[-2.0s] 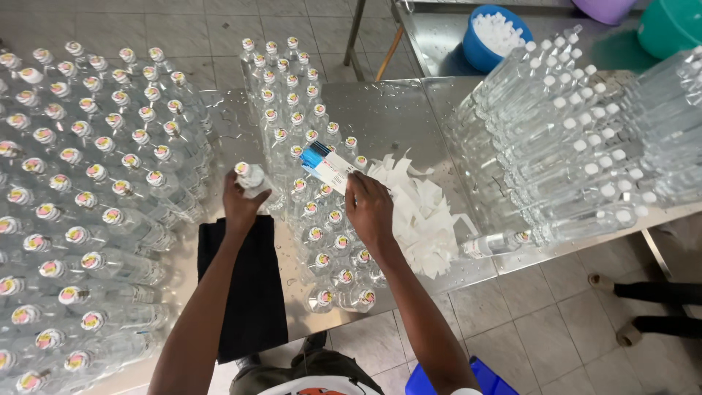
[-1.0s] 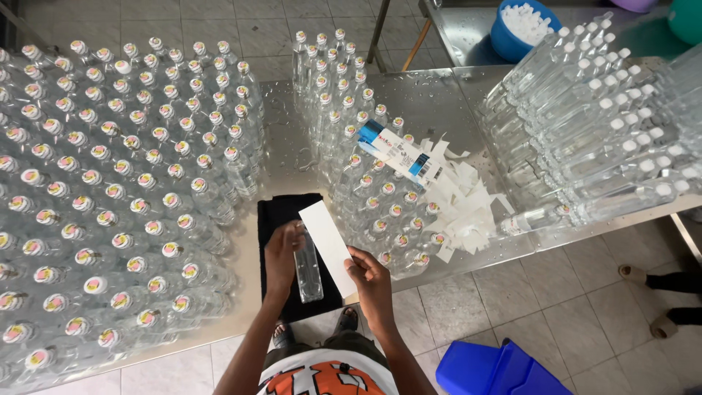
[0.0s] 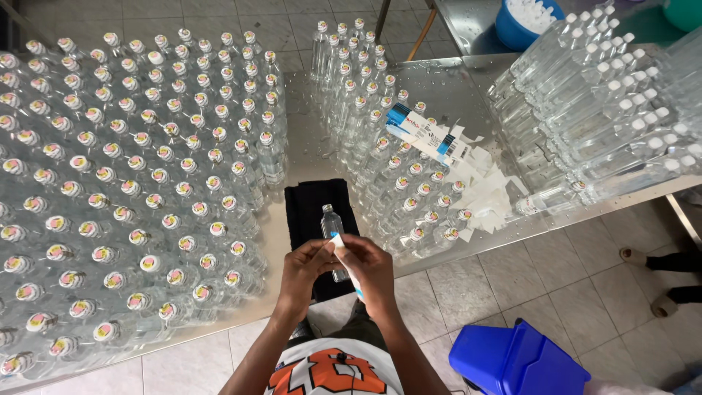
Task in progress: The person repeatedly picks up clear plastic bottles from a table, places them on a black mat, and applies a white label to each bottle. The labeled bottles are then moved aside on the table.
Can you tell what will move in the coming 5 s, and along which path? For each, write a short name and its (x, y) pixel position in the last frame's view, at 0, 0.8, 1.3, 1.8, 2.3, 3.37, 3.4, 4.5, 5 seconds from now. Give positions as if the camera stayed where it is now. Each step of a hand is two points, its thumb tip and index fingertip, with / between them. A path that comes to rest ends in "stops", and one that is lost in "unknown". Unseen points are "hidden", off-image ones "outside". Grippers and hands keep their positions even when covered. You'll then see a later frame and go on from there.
white and blue label: (347, 261) (355, 261) (376, 254) (437, 244) (512, 237) (541, 210) (535, 207) (332, 256) (330, 267)
left hand: (333, 244)/(340, 242) (342, 241)/(338, 220) (340, 250)/(346, 241) (451, 248)/(441, 227) (467, 182)/(478, 185) (526, 231)/(529, 204) (525, 233)/(525, 204) (313, 261)/(312, 264) (311, 269)/(298, 277)
right hand: (340, 250)/(342, 238) (395, 252)/(394, 237) (403, 245)/(398, 243) (446, 246)/(441, 243) (535, 259)/(533, 253) (556, 214)/(547, 212) (548, 211)/(540, 211) (355, 253)/(355, 255) (351, 260)/(354, 257)

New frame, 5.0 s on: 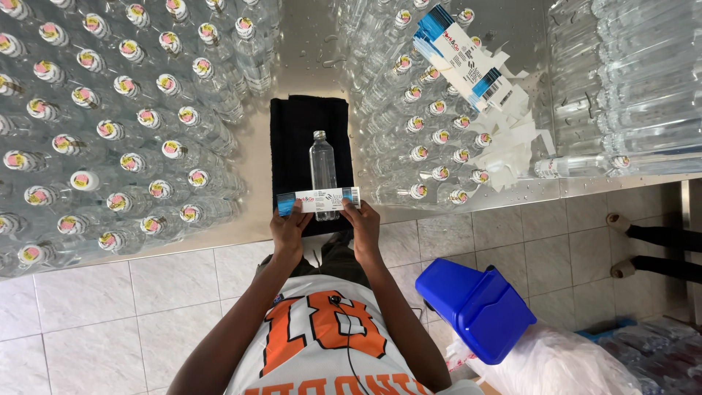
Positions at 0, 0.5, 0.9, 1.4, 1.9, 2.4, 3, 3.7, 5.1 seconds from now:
clear plastic bottle: (324, 176) (324, 176) (324, 176) (324, 176) (324, 176) (324, 176) (323, 174) (329, 163) (274, 98)
white and blue label: (319, 201) (321, 201) (322, 202) (322, 202) (323, 201) (325, 203) (317, 197) (308, 184) (266, 109)
left hand: (297, 201)/(283, 204) (299, 202)/(297, 204) (301, 202)/(297, 205) (301, 202)/(297, 206) (301, 202)/(296, 205) (308, 204)/(304, 207) (304, 199)/(300, 202) (311, 212)/(302, 190) (284, 216)/(296, 214)
right hand: (343, 199)/(348, 194) (345, 200)/(344, 198) (347, 200)/(345, 200) (346, 200)/(344, 201) (346, 199)/(344, 201) (346, 203)/(342, 207) (339, 199)/(335, 187) (316, 175)/(330, 161) (257, 110)/(285, 82)

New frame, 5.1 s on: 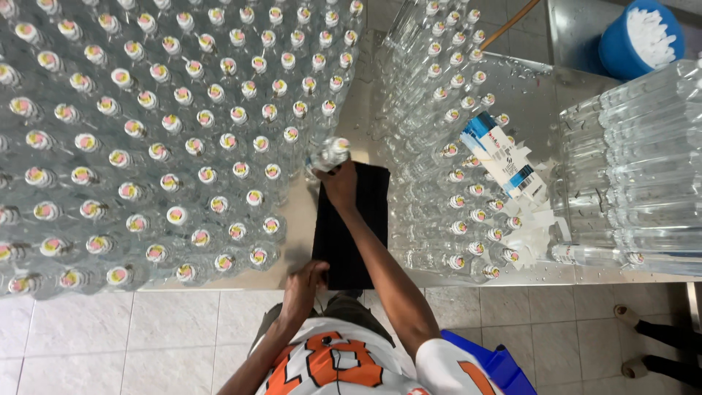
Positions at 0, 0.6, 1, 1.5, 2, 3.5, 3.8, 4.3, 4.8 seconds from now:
clear plastic bottle: (329, 159) (315, 151) stops
clear plastic bottle: hidden hidden hidden (409, 112) (390, 123) (359, 240) stops
white and blue label: hidden hidden hidden (486, 150) (490, 149) (393, 241) (381, 251) (384, 253) (367, 265)
left hand: (322, 265)/(332, 265) (340, 233)/(358, 220) (439, 222)/(443, 191) (403, 128)/(427, 89) (395, 125)/(375, 99) (373, 228)/(376, 225) (364, 237)/(373, 237) (358, 246)/(364, 245) (362, 233)/(367, 226)
right hand: (311, 167)/(338, 147) (360, 221)/(366, 187) (454, 235)/(421, 211) (478, 176)/(491, 159) (503, 165)/(502, 157) (391, 249)/(403, 231) (370, 250)/(381, 232) (395, 248)/(398, 245) (421, 286)/(420, 273)

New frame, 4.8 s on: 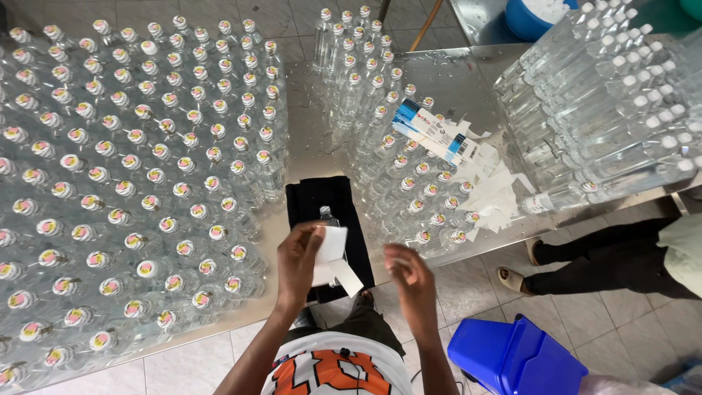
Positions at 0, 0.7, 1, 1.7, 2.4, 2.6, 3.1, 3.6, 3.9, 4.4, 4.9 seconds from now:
white and blue label: (335, 261) (390, 248) (437, 257) (560, 272) (551, 233) (524, 215) (354, 216) (329, 254) (329, 266) stops
left hand: (321, 232)/(325, 226) (375, 255)/(379, 238) (459, 267)/(452, 236) (474, 133)/(483, 130) (529, 210)/(535, 203) (517, 240)/(517, 209) (338, 221)/(329, 214) (309, 257)/(308, 257) (310, 270)/(310, 270) (311, 270)/(309, 274) (310, 271)/(307, 275)
right hand: (390, 266)/(386, 254) (414, 246)/(409, 245) (444, 259)/(438, 256) (594, 307)/(593, 300) (576, 245)/(570, 242) (535, 218)/(525, 211) (379, 262)/(366, 261) (349, 252)/(351, 258) (350, 265)/(351, 270) stops

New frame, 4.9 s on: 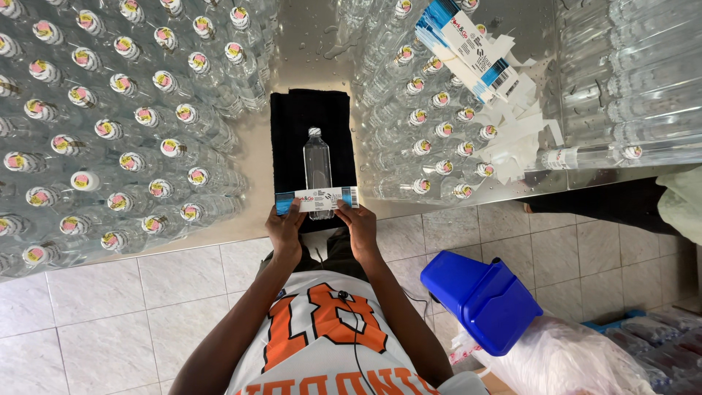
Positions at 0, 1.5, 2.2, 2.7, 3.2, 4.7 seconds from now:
clear plastic bottle: (318, 172) (318, 172) (318, 173) (328, 156) (348, 179) (238, 121)
white and blue label: (317, 200) (311, 201) (305, 193) (303, 179) (324, 189) hidden
left hand: (297, 200)/(293, 203) (299, 197)/(293, 202) (301, 191)/(295, 196) (324, 210)/(312, 185) (332, 205)/(311, 173) (320, 193)/(329, 171)
right hand: (338, 200)/(338, 205) (337, 208)/(347, 193) (298, 179)/(326, 169) (315, 175)/(326, 158) (324, 204)/(338, 158) (341, 158)/(334, 113)

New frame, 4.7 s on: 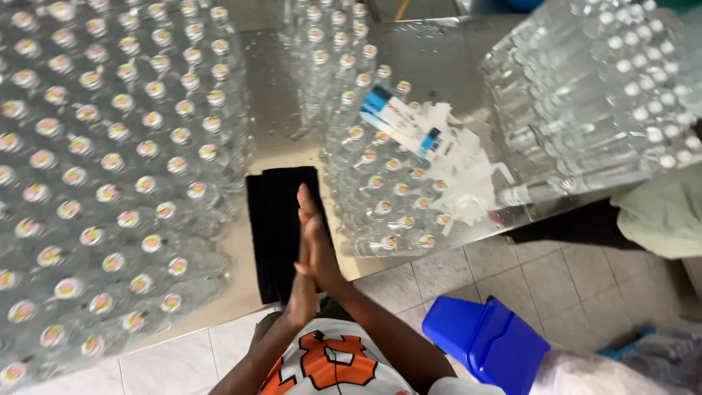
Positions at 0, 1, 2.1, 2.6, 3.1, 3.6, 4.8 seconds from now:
clear plastic bottle: hidden (335, 158) (300, 257) (304, 252) stops
white and blue label: hidden (393, 124) (330, 248) (319, 254) (310, 263) (307, 262) (329, 286)
left hand: (296, 263)/(304, 240) (336, 165)/(330, 132) (304, 232)/(283, 225) (286, 235)/(290, 238) (295, 262)/(304, 259) (298, 262)/(306, 260) (317, 263)/(318, 250)
right hand: (307, 231)/(299, 191) (409, 148)/(410, 139) (349, 269)/(344, 260) (340, 271)/(342, 254) (303, 270)/(306, 251) (308, 268)/(307, 254) (347, 272)/(343, 275)

